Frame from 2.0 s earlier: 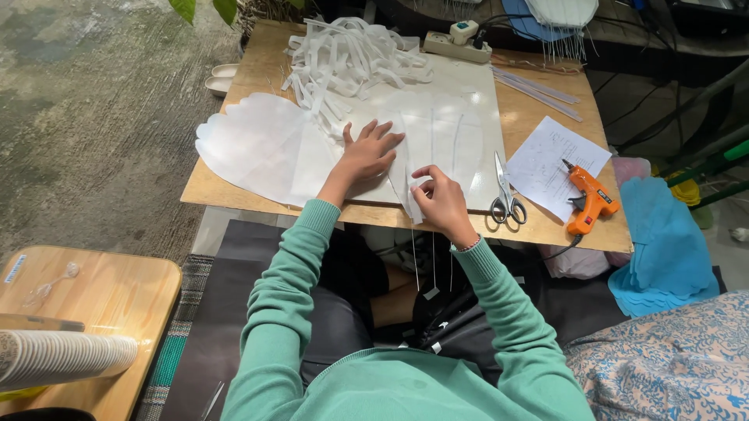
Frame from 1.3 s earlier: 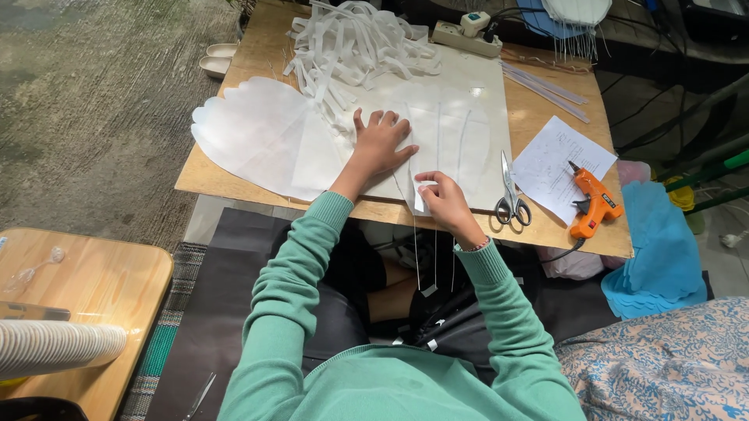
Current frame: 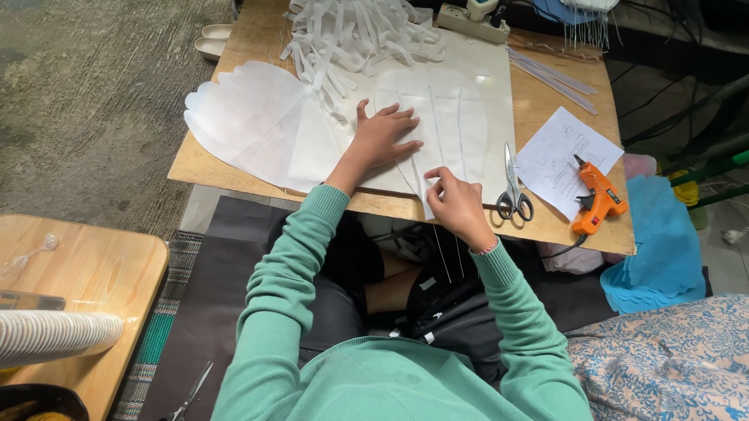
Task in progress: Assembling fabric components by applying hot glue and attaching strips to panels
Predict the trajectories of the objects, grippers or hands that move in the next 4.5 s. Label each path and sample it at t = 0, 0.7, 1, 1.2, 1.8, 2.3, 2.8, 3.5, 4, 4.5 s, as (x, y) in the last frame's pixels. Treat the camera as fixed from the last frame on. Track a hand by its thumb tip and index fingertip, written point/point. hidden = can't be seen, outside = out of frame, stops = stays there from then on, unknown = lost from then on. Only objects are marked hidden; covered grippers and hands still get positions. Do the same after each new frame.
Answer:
orange hot glue gun: (599, 192) (599, 192) (599, 192) (599, 192) (599, 192) (599, 192) (598, 190) (639, 162) (487, 124) (461, 126)
white fabric strip: (418, 173) (418, 174) (424, 167) (420, 120) (414, 97) stops
left hand: (419, 143)/(418, 123) (422, 156)/(417, 121) (417, 148)/(418, 115) (396, 136)/(408, 104) (419, 171)/(413, 141) (418, 175)/(412, 139) (420, 166)/(417, 126) stops
right hand: (431, 192)/(428, 177) (427, 201)/(430, 182) (435, 175)/(434, 154) (427, 126)/(426, 112) (411, 82)/(414, 75) (521, 118)/(527, 108) (584, 192)/(613, 210) (626, 178)/(616, 182) (481, 143)/(492, 127) (456, 146)/(468, 131)

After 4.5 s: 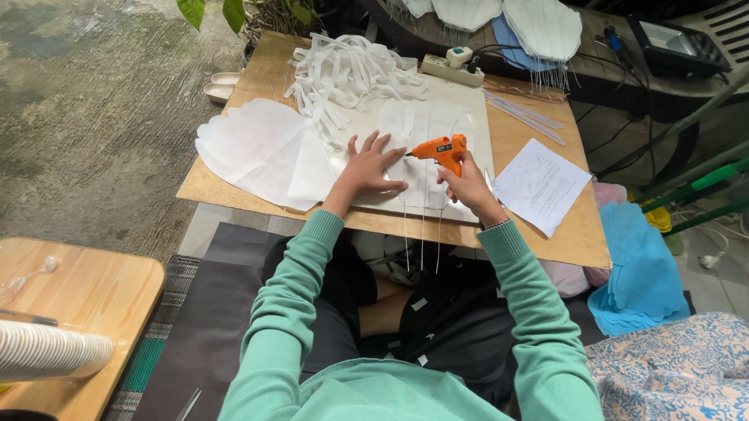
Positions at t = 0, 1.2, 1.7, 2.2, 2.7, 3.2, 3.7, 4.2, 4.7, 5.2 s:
orange hot glue gun: (445, 152) (444, 156) (444, 158) (442, 163) (440, 169) (442, 173) (444, 177) (445, 180) (444, 185) (442, 189)
left hand: (409, 189)/(405, 152) (409, 189)/(406, 152) (409, 189)/(406, 152) (409, 193)/(405, 152) (410, 198)/(405, 152) (409, 200)/(405, 151) (409, 204)/(405, 151) (408, 206)/(405, 151) stops
right hand: (441, 168)/(451, 156) (441, 173)/(450, 161) (441, 176)/(450, 166) (440, 182)/(449, 171) (438, 186)/(447, 175) (441, 189)/(449, 179) (442, 193)/(450, 182) (443, 197)/(452, 186) (443, 200)/(451, 190) (442, 206)/(450, 196)

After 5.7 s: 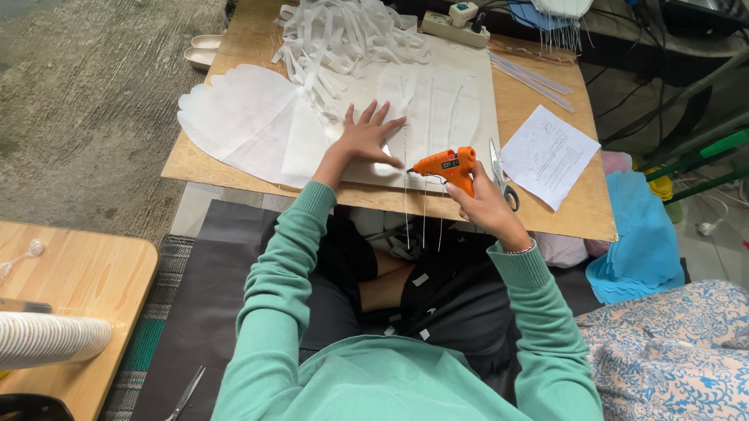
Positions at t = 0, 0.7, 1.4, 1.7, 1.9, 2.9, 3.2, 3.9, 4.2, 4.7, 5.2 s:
orange hot glue gun: (451, 165) (449, 167) (447, 171) (450, 168) (448, 171) (447, 169) (444, 168) (576, 148) (590, 167) (572, 165) (577, 171)
white fabric strip: (408, 91) (408, 91) (408, 91) (408, 91) (408, 91) (408, 91) (408, 91) (408, 91) (408, 91) (408, 91) (415, 111)
left hand: (407, 169)/(406, 120) (395, 150)/(404, 121) stops
right hand: (449, 184)/(458, 173) (445, 187)/(456, 176) (447, 190)/(454, 177) (450, 189)/(454, 171) (447, 190)/(452, 174) (447, 188)/(453, 174) (445, 189)/(453, 173) (567, 155)/(555, 173) (584, 175)/(573, 200) (571, 153)/(590, 187) (410, 109)/(416, 120)

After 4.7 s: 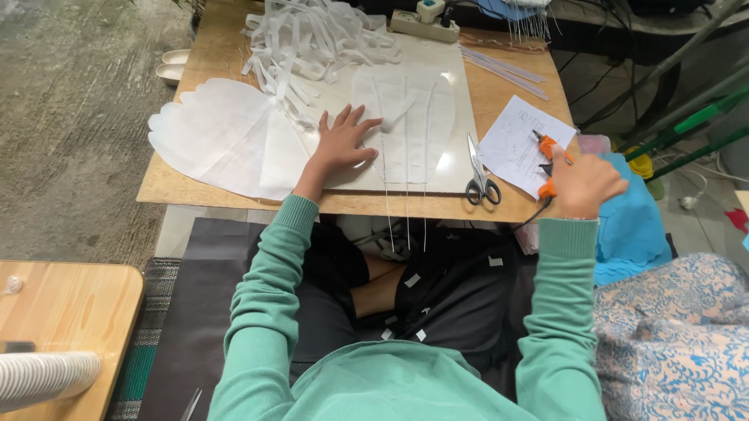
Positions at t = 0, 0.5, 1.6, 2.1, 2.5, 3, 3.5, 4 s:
white fabric strip: (398, 115) (388, 118) (381, 142) (376, 154) (375, 156) (376, 157) stops
right hand: (549, 145)/(571, 177) (385, 115)/(393, 125) (398, 162)/(396, 159) (394, 187)/(389, 186) (391, 191)/(387, 191) stops

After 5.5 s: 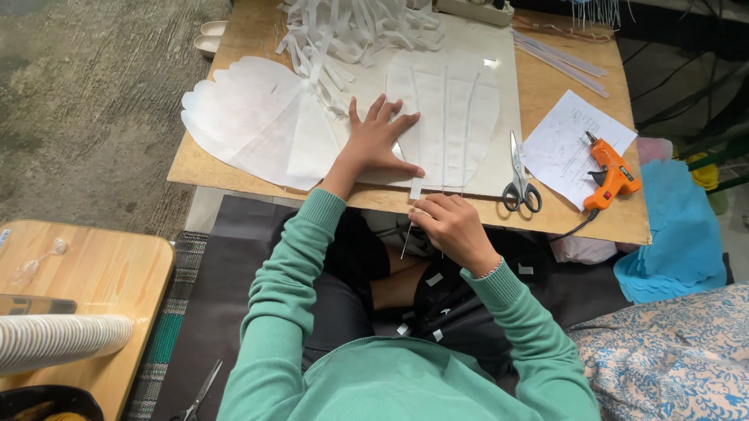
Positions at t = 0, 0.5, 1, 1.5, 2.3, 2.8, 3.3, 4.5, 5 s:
black-handled scissors: (520, 180) (520, 180) (520, 180) (520, 180) (520, 176) (526, 194) (537, 187) (445, 198) (444, 198)
left hand: (425, 176)/(419, 117) (423, 178)/(420, 118) (417, 150)/(418, 120) (403, 140)/(416, 116) (408, 194)/(409, 185) (415, 174)/(413, 174) (403, 197)/(410, 187) (413, 175)/(414, 174) (413, 172)/(413, 171)
right hand: (410, 216)/(413, 215) (459, 186)/(448, 180) (440, 165)/(417, 149) (446, 218)/(421, 199) (521, 194)/(531, 185) (531, 205)/(544, 195) (533, 200)/(545, 193) (461, 220)/(454, 190) (459, 218)/(451, 191)

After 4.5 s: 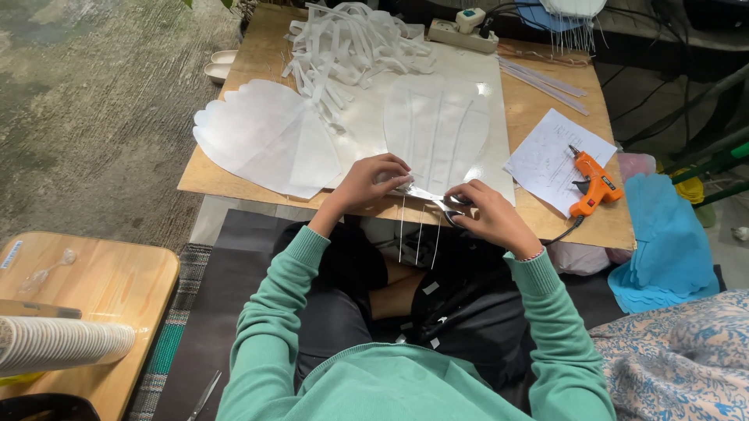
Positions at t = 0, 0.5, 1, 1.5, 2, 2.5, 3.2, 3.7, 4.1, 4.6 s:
black-handled scissors: (437, 200) (436, 201) (497, 187) (506, 181) (501, 180) (516, 188) stops
white fabric petal panel with wire ribs: (435, 136) (435, 136) (435, 136) (435, 136) (435, 136) (435, 136) (438, 162) (439, 155) (441, 145) (446, 141)
white fabric strip: (410, 158) (410, 157) (409, 158) (409, 158) (409, 158) (409, 158) (408, 183) (399, 174) (397, 174) (401, 166)
left hand: (407, 180)/(408, 180) (407, 177)/(407, 177) (394, 179)/(394, 176) (402, 189)/(397, 186) (368, 165)/(358, 147) (418, 230)/(424, 228) (413, 246)/(420, 240) (401, 239)/(408, 233) stops
right hand: (454, 223)/(446, 195) (452, 222)/(443, 196) (499, 211)/(506, 189) (504, 198)/(516, 189) (496, 198)/(512, 194) (442, 250)/(434, 238) (443, 267)/(435, 257) (433, 241)/(430, 242) (437, 240)/(435, 237) (443, 242)/(438, 241)

